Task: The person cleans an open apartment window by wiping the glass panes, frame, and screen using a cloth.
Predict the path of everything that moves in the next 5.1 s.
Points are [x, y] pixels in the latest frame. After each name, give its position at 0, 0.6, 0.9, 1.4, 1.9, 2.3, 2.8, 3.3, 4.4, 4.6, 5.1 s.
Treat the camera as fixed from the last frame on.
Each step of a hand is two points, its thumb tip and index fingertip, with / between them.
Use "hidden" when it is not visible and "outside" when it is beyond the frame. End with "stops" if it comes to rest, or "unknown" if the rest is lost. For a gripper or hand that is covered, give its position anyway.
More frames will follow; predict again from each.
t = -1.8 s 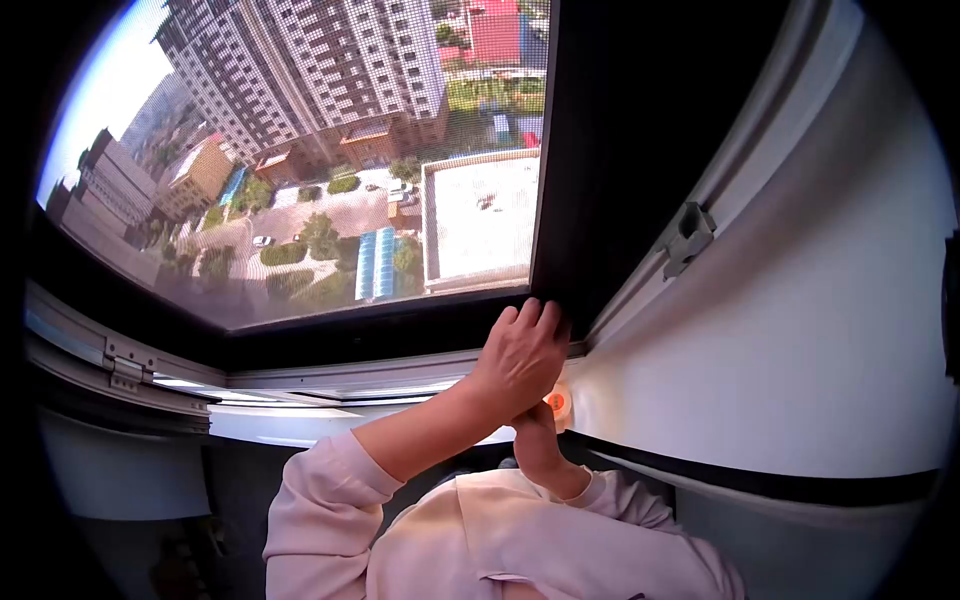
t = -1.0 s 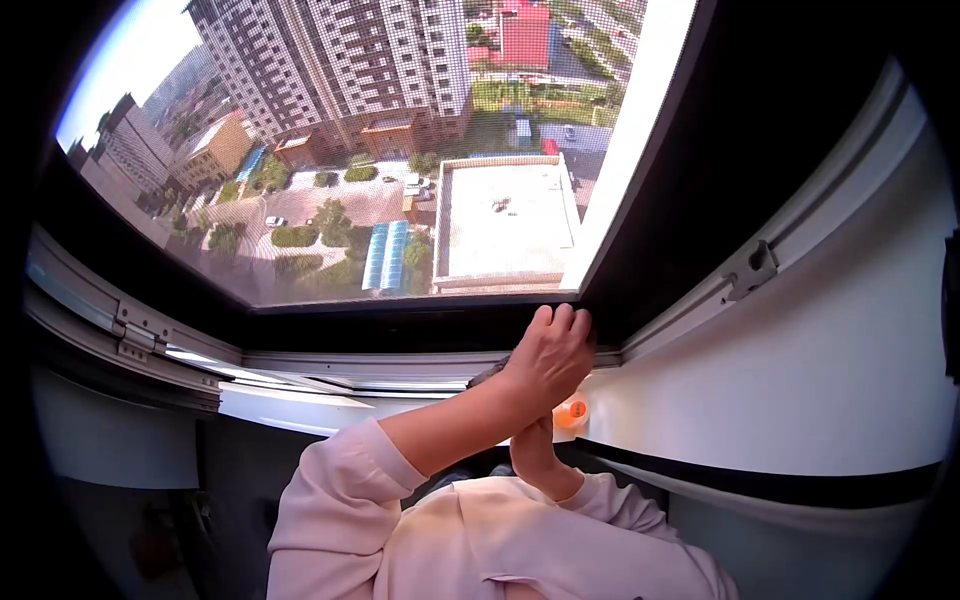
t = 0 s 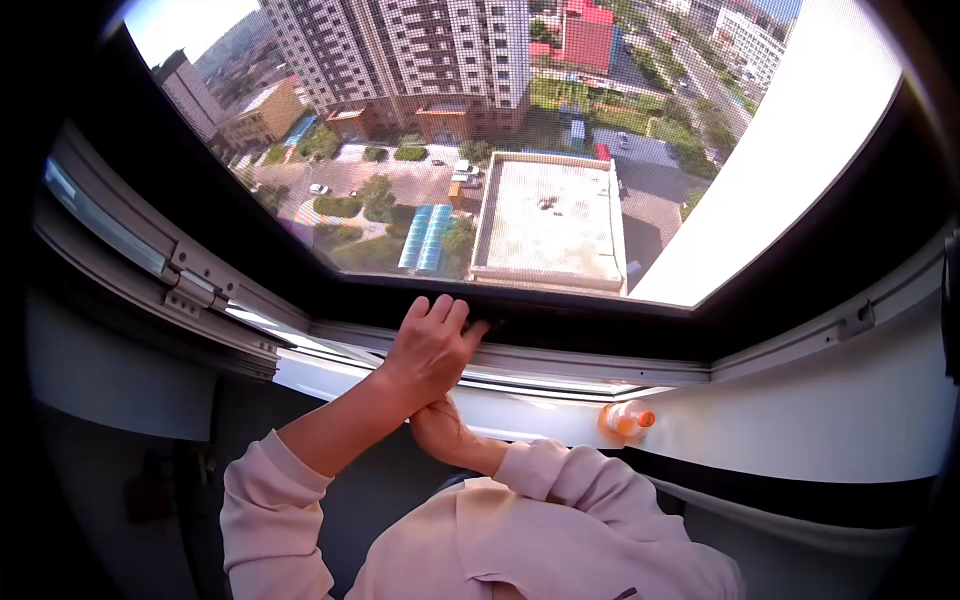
brown cleaning cloth: [480, 325] [365, 370] [340, 421] [339, 484] [324, 438] [329, 399] [331, 392] [331, 381] [342, 374] [354, 377] [350, 382]
left hand: [467, 337]/[475, 324] [337, 342]/[337, 302] [310, 419]/[302, 380] [345, 501]/[331, 452] [305, 428]/[297, 405] [311, 324]/[300, 312] [326, 314]/[327, 311] [321, 309]/[325, 302] [326, 310]/[326, 308] [344, 312]/[349, 308] [343, 314]/[352, 306]
right hand: [402, 398]/[391, 394] [390, 400]/[382, 387] [378, 417]/[365, 409] [339, 485]/[331, 478] [353, 439]/[361, 449] [358, 460]/[358, 461] [350, 439]/[355, 444] [351, 431]/[353, 435] [359, 421]/[361, 429] [363, 427]/[366, 434] [365, 432]/[368, 441]

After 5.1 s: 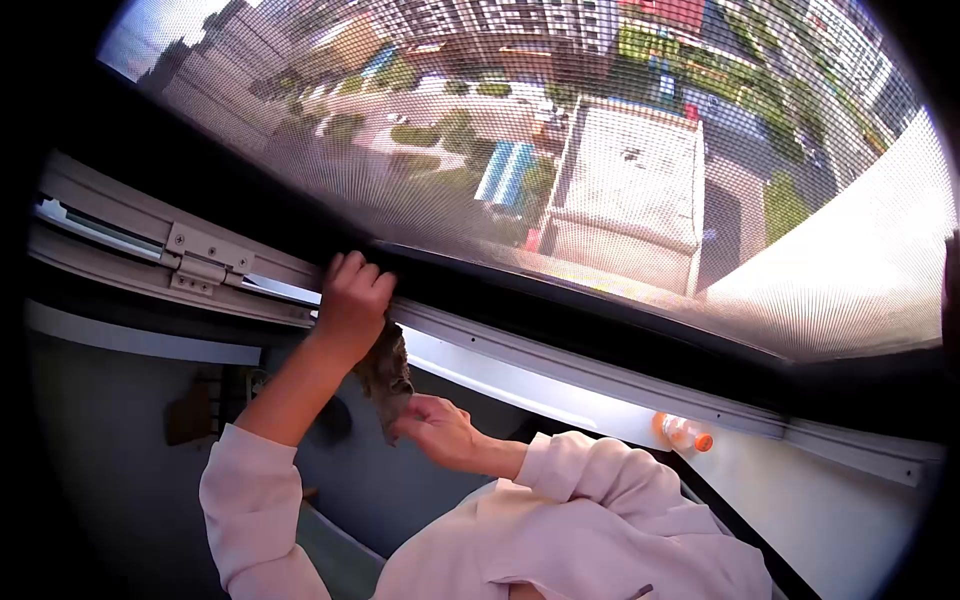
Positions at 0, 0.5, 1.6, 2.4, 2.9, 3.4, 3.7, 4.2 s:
brown cleaning cloth: [386, 371] [559, 433] [581, 459] [378, 442] [325, 313] [285, 335] [301, 326] [405, 348]
left hand: [384, 289]/[396, 280] [582, 356]/[597, 354] [660, 381]/[663, 376] [358, 418]/[358, 396] [331, 335]/[327, 321] [350, 299]/[360, 282] [359, 293]/[361, 287] [404, 316]/[412, 311]
right hand: [397, 427]/[400, 432] [561, 471]/[546, 463] [568, 476]/[557, 466] [418, 432]/[409, 430] [437, 445]/[451, 410] [493, 448]/[500, 419] [522, 443]/[529, 417] [527, 441]/[532, 416]

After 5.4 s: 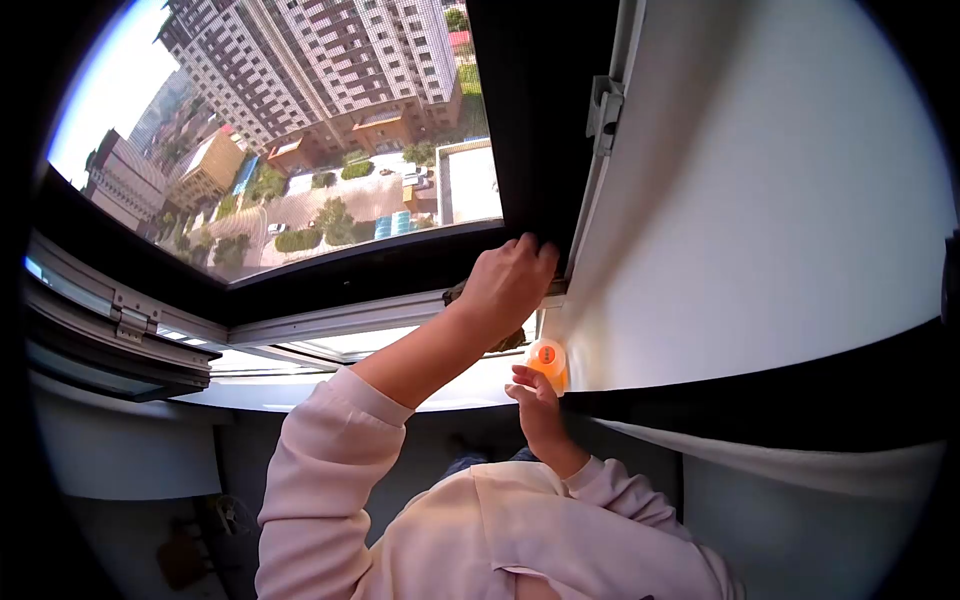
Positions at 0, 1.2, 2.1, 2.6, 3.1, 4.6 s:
brown cleaning cloth: [502, 330] [561, 225] [473, 272] [358, 306] [438, 283] [439, 288]
left hand: [543, 280]/[543, 267] [554, 193]/[546, 184] [536, 284]/[547, 271] [352, 310]/[368, 301] [514, 260]/[533, 245] [510, 290]/[517, 287]

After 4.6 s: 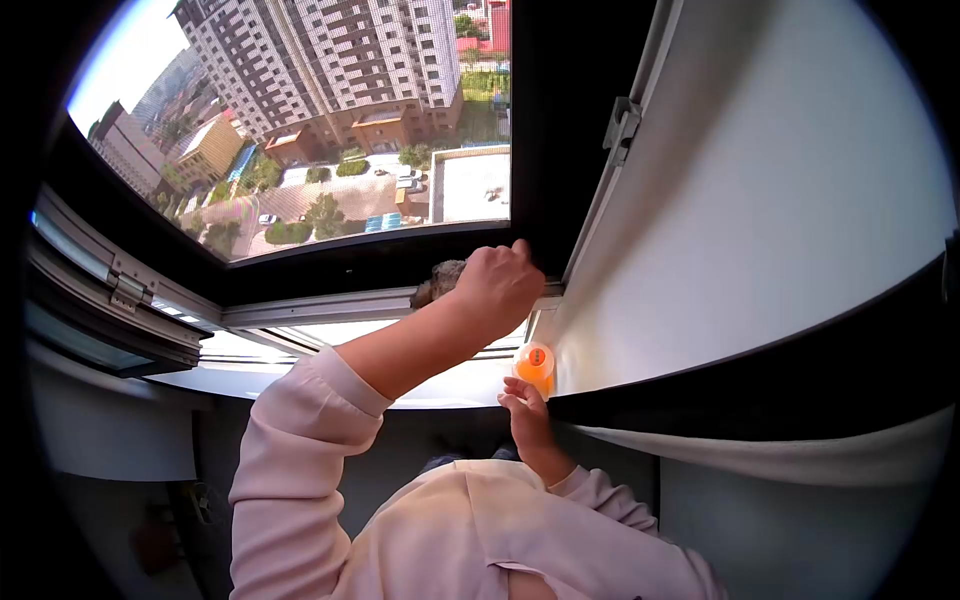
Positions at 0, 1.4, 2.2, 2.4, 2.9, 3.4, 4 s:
brown cleaning cloth: [442, 282] [199, 368] [244, 359] [236, 373] [339, 351] [492, 300] [361, 420]
left hand: [510, 289]/[516, 287] [226, 337]/[226, 316] [226, 321]/[224, 321] [225, 328]/[223, 322] [340, 329]/[337, 305] [486, 312]/[496, 290] [329, 393]/[335, 374]
right hand: [501, 395]/[504, 381] [421, 402]/[425, 386] [413, 401]/[417, 387] [411, 401]/[415, 387] [436, 405]/[439, 391] [503, 402]/[505, 388] [402, 432]/[408, 422]

